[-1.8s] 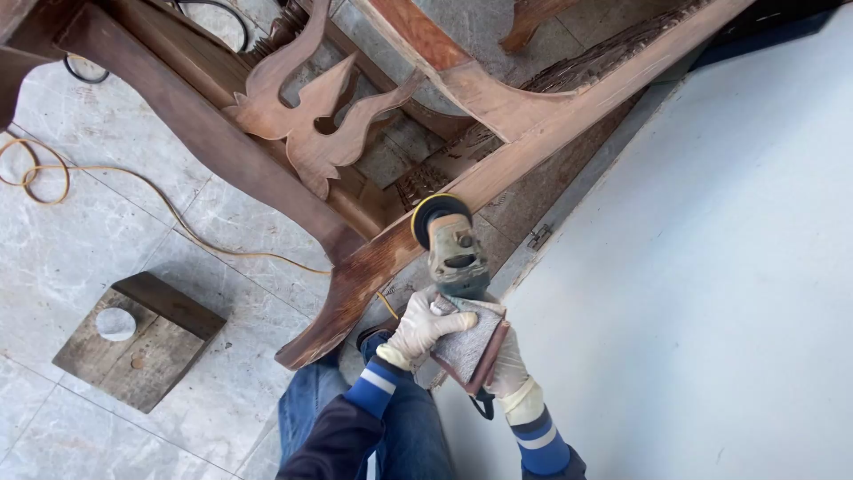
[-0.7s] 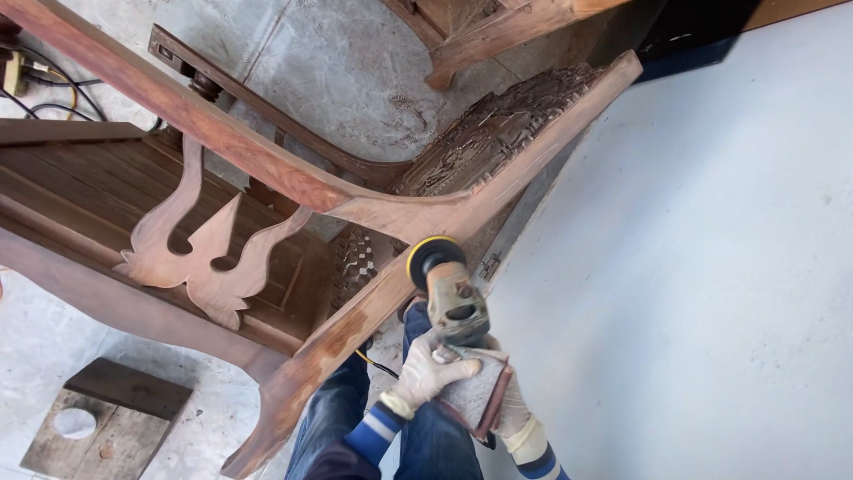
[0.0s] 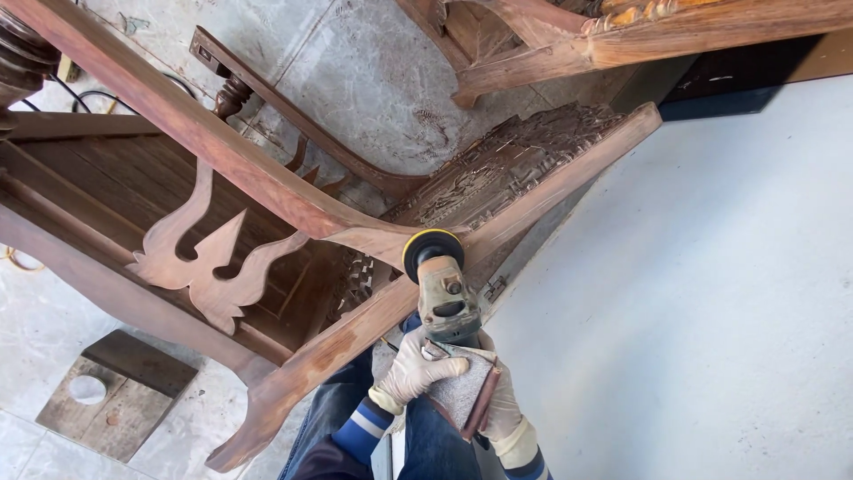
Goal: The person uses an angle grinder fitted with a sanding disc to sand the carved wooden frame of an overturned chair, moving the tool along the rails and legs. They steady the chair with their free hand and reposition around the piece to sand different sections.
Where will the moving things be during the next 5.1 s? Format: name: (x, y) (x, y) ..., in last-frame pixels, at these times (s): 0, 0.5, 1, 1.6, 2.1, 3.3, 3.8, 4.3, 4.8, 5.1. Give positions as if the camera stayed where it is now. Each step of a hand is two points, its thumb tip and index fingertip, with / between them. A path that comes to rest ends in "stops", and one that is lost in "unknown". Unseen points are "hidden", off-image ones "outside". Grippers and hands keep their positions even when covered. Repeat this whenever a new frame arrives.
angle grinder with yellow-rimmed sanding disc: (448, 307) (502, 293) (428, 316) (459, 284) (472, 286) (426, 328) (427, 329) (398, 344) (478, 299) (449, 301)
folded sandpaper sheets: (465, 389) (502, 378) (443, 401) (461, 371) (469, 371) (433, 409) (435, 407) (409, 420) (470, 383) (450, 390)
left hand: (468, 367)/(470, 328) (508, 356)/(501, 317) (439, 376)/(439, 341) (463, 346)/(462, 308) (472, 349)/(471, 311) (432, 389)/(434, 351) (430, 388)/(433, 340) (406, 402)/(414, 355) (476, 360)/(471, 306) (454, 369)/(458, 327)
right hand: (490, 347)/(468, 325) (520, 345)/(505, 326) (470, 364)/(450, 340) (469, 338)/(459, 316) (507, 334)/(478, 319) (458, 370)/(444, 350) (464, 365)/(437, 356) (438, 383)/(421, 367) (504, 354)/(487, 335) (495, 348)/(464, 329)

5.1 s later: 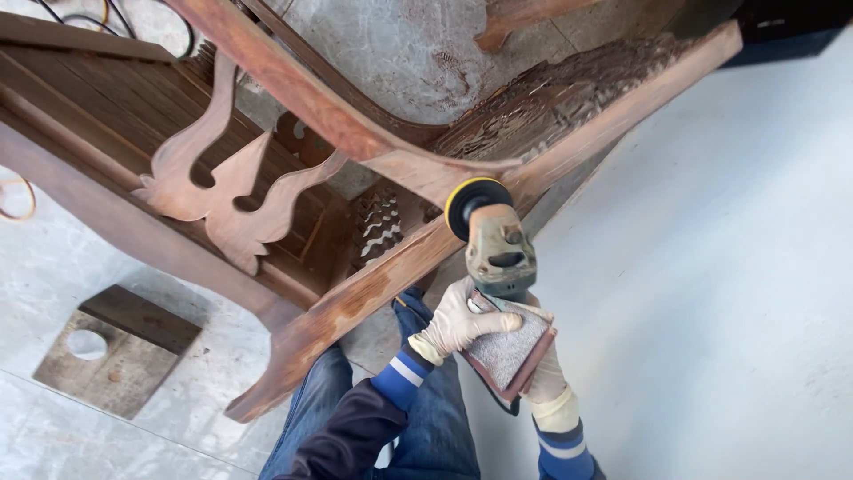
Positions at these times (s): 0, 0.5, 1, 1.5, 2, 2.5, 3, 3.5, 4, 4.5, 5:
angle grinder with yellow-rimmed sanding disc: (501, 256) (419, 297) (432, 292) (438, 295) (363, 348) (343, 346) (452, 293) (450, 286) (396, 324) (466, 273) (369, 353)
folded sandpaper sheets: (509, 348) (425, 390) (439, 386) (442, 395) (382, 429) (366, 429) (472, 382) (471, 379) (433, 404) (485, 373) (396, 438)
left hand: (517, 325)/(514, 283) (427, 369)/(434, 333) (435, 371)/(440, 330) (440, 380)/(443, 338) (374, 418)/(383, 372) (354, 414)/(370, 374) (463, 369)/(463, 321) (461, 364)/(462, 319) (419, 390)/(426, 348) (477, 360)/(479, 312) (387, 424)/(396, 377)
right hand: (547, 307)/(510, 288) (464, 345)/(433, 328) (482, 340)/(459, 320) (493, 335)/(464, 317) (408, 395)/(386, 381) (392, 397)/(371, 387) (491, 356)/(482, 325) (512, 332)/(488, 318) (458, 358)/(433, 354) (521, 331)/(508, 306) (410, 399)/(396, 376)

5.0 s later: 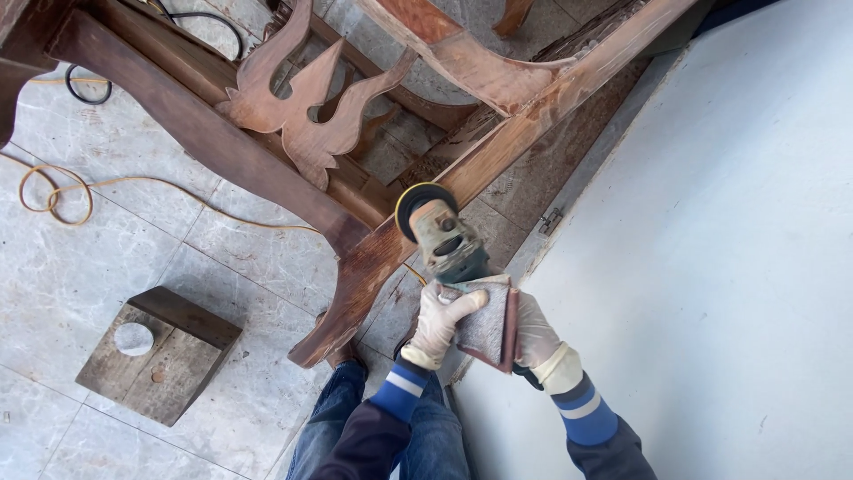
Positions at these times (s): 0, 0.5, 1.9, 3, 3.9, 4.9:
angle grinder with yellow-rimmed sanding disc: (452, 249) (484, 209) (491, 237) (435, 279) (434, 269) (482, 230)
folded sandpaper sheets: (488, 324) (512, 289) (514, 322) (469, 351) (463, 339) (495, 312)
left hand: (483, 300)/(478, 275) (509, 261)/(498, 242) (511, 295)/(502, 269) (463, 326)/(463, 301) (457, 314)/(461, 288) (492, 287)/(488, 263)
right hand: (494, 293)/(476, 277) (539, 256)/(504, 250) (548, 286)/(506, 279) (487, 302)/(460, 291) (485, 300)/(464, 288) (538, 284)/(498, 276)

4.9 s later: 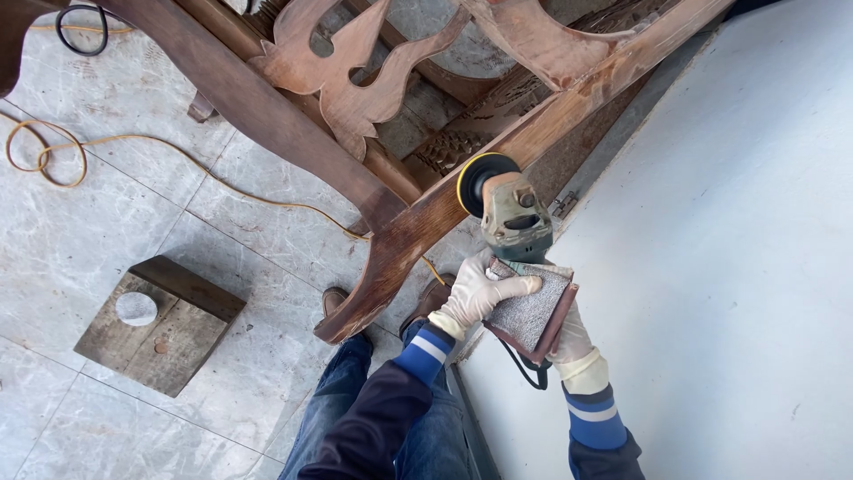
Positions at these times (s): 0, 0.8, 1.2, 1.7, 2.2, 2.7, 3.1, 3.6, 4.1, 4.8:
angle grinder with yellow-rimmed sanding disc: (516, 223) (478, 245) (430, 299) (432, 300) (441, 272) (613, 156) (530, 215) (577, 179) (574, 174) (562, 175)
folded sandpaper sheets: (532, 311) (492, 336) (457, 378) (456, 384) (471, 352) (627, 237) (573, 288) (602, 262) (593, 255) (585, 257)
left hand: (533, 286)/(523, 258) (489, 311)/(480, 281) (454, 359)/(457, 326) (456, 362)/(453, 328) (466, 328)/(467, 303) (639, 207)/(608, 191) (575, 261)/(561, 237) (607, 232)/(581, 207) (600, 226)/(579, 204) (585, 224)/(564, 201)
right hand: (570, 280)/(525, 269) (534, 296)/(493, 285) (478, 329)/(456, 310) (476, 339)/(452, 323) (488, 312)/(460, 304) (644, 219)/(596, 217) (596, 255)/(551, 238) (625, 239)/(581, 237) (617, 237)/(573, 234) (606, 235)/(572, 220)

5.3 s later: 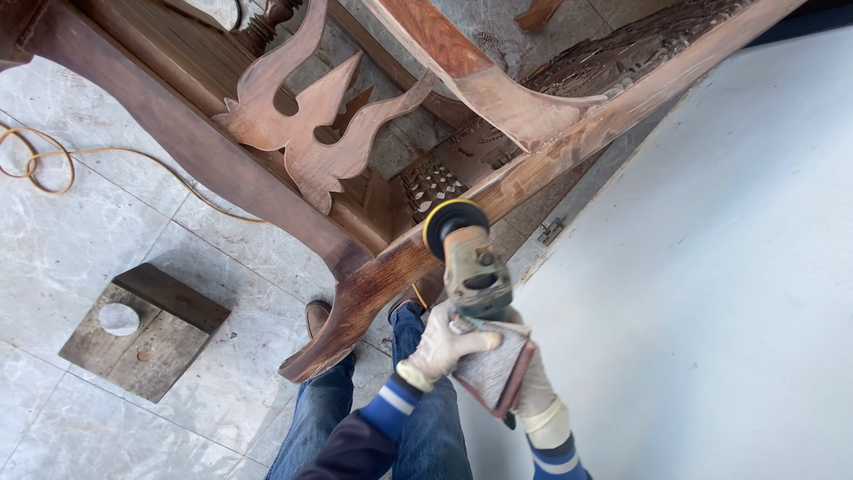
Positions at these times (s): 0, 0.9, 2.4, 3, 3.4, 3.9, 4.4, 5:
angle grinder with yellow-rimmed sanding disc: (477, 277) (469, 283) (554, 209) (557, 220) (520, 245) (513, 238) (528, 231) (534, 232)
folded sandpaper sheets: (496, 368) (494, 369) (570, 303) (570, 314) (541, 333) (532, 328) (540, 325) (540, 326)
left hand: (496, 343)/(494, 302) (492, 345)/(491, 310) (571, 278)/(562, 247) (573, 287)/(562, 251) (546, 306)/(539, 272) (535, 304)/(530, 267) (541, 297)/(531, 263) (545, 301)/(534, 266)
right hand: (518, 328)/(490, 303) (506, 328)/(483, 304) (605, 275)/(567, 260) (599, 282)/(563, 266) (571, 296)/(537, 277) (553, 287)/(520, 273) (575, 293)/(536, 278) (580, 297)/(540, 281)

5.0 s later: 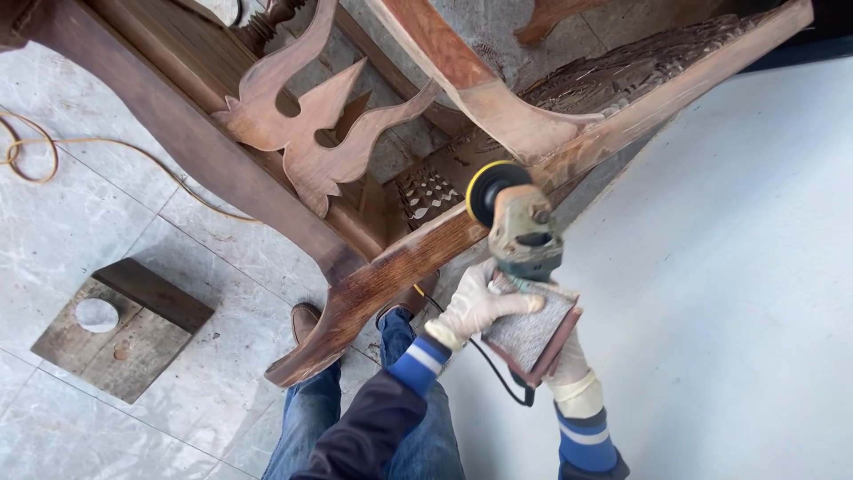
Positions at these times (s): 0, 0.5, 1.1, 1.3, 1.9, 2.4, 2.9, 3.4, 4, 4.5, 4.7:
angle grinder with yellow-rimmed sanding disc: (525, 237) (516, 233) (509, 245) (442, 289) (547, 225) (431, 278) (405, 294) (527, 241) (368, 358) (355, 341) (353, 373)
folded sandpaper sheets: (532, 331) (523, 326) (517, 340) (463, 374) (549, 317) (455, 368) (430, 382) (525, 335) (382, 458) (355, 454) outside
left hand: (536, 305)/(526, 272) (527, 300)/(523, 268) (517, 310)/(511, 274) (460, 348)/(463, 314) (550, 291)/(541, 249) (446, 342)/(450, 303) (421, 357)/(428, 314) (522, 315)/(518, 275) (374, 433)/(382, 390) (342, 434)/(357, 379) (343, 461)/(353, 411)
right hand: (572, 303)/(532, 287) (562, 297)/(525, 281) (548, 309)/(514, 294) (487, 329)/(458, 308) (583, 286)/(549, 274) (478, 317)/(452, 303) (451, 336)/(430, 316) (565, 303)/(536, 290) (419, 391)/(387, 386) (426, 382)/(384, 372) (415, 420)/(388, 396)

